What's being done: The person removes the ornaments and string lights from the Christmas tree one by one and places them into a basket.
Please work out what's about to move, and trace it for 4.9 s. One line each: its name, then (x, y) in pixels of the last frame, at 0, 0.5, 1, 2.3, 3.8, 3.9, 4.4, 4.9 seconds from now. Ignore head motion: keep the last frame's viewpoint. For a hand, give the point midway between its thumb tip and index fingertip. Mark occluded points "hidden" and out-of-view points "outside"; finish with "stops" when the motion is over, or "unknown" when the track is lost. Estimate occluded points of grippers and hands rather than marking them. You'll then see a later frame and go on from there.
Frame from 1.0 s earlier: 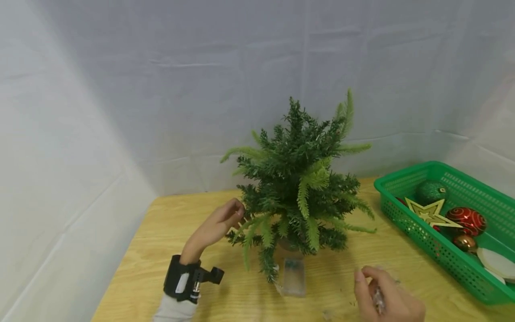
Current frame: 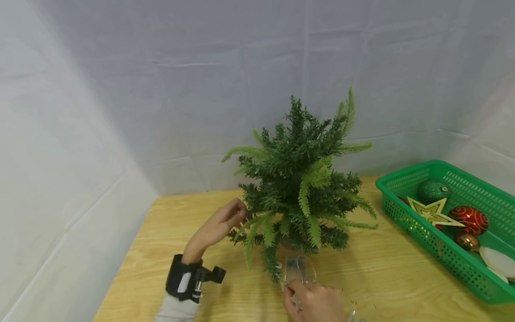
string lights with clear battery box: (301, 282) (317, 289) (325, 287) (329, 287) (362, 283) (363, 283) (383, 283) (405, 284)
left hand: (240, 212) (239, 212) (236, 201) (241, 185) (223, 189) (224, 192) (226, 200) (226, 202)
right hand: (281, 288) (301, 316) (317, 304) (321, 303) (350, 272) (352, 273) (368, 268) (391, 267)

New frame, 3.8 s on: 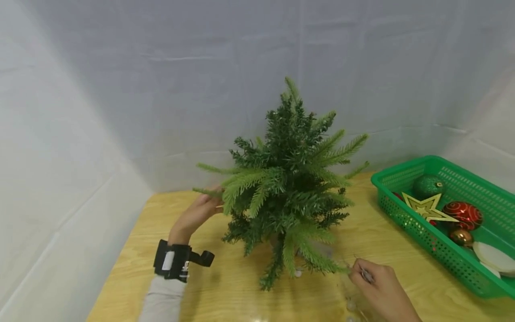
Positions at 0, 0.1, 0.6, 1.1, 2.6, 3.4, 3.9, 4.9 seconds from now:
string lights with clear battery box: (354, 279) (355, 280) (375, 279) (397, 280) (428, 239) (366, 267) (324, 274) (319, 274)
left hand: (218, 188) (219, 191) (220, 199) (220, 201) stops
right hand: (343, 269) (344, 269) (361, 264) (384, 263) (435, 219) (354, 245) (313, 272) (289, 279)

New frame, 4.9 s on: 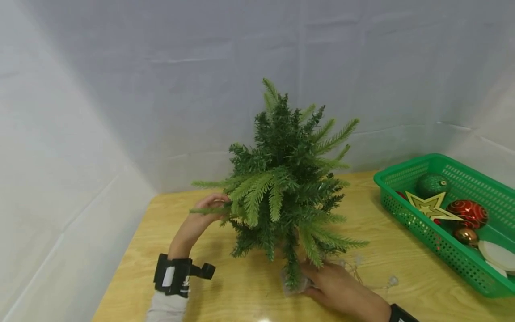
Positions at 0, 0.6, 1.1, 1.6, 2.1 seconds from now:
string lights with clear battery box: (322, 274) (327, 269) (356, 231) (386, 201) (425, 180)
right hand: (292, 278) (314, 270) (343, 230) (371, 198) (408, 172)

